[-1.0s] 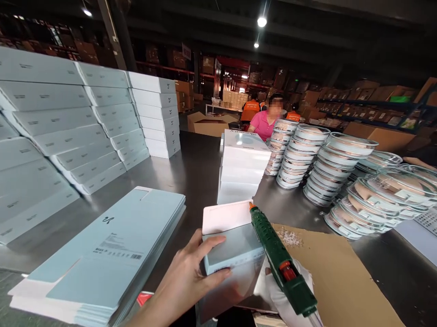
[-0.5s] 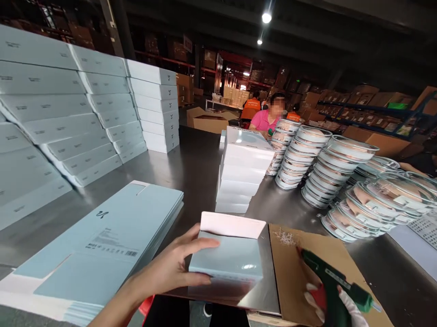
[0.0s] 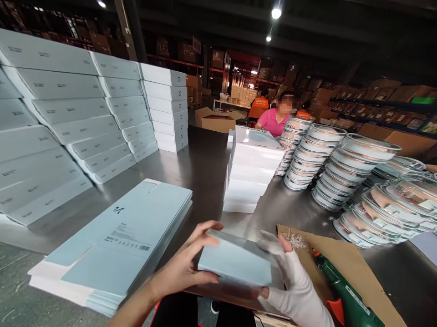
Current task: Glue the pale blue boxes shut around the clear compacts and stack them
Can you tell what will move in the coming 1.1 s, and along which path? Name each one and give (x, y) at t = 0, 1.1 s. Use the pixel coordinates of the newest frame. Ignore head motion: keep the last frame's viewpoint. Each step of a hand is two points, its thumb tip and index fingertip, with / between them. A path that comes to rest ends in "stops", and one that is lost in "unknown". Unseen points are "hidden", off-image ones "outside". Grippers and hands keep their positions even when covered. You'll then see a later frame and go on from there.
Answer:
pale blue box: (236, 262) (275, 124)
left hand: (217, 280)/(220, 243) (196, 249)/(202, 242)
right hand: (262, 285)/(275, 237) (279, 159)/(300, 125)

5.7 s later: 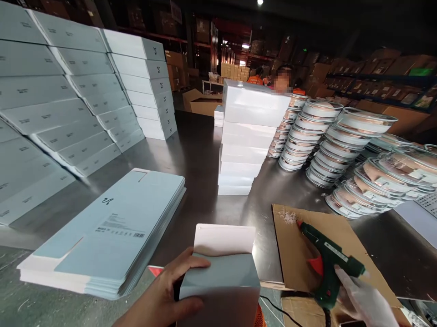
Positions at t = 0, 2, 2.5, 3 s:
pale blue box: (222, 277) hidden (236, 254) (222, 245)
clear compact: (406, 169) (405, 163) (321, 198) (223, 239)
right hand: (335, 255)/(332, 258) (435, 155)/(427, 158) unknown

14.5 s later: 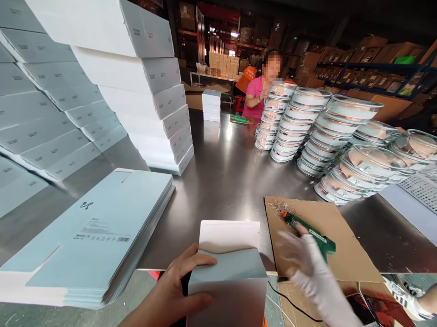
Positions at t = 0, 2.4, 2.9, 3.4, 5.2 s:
green hot glue gun: (311, 236) (311, 236) (311, 236) (311, 236) (261, 229)
pale blue box: (227, 277) hidden (224, 243) (212, 239) (220, 222)

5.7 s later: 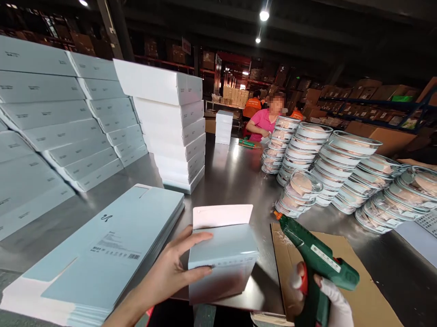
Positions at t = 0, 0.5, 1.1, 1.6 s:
green hot glue gun: (315, 256) (317, 265) (319, 276) (319, 276)
pale blue box: (222, 254) (229, 261) (221, 268) (233, 252)
left hand: (206, 262)/(212, 235) (209, 282)/(217, 252) (208, 286)/(218, 279) (198, 254)/(191, 227)
right hand: (307, 269)/(295, 272) (293, 273)/(303, 233) (242, 288)/(230, 273) (253, 264)/(259, 243)

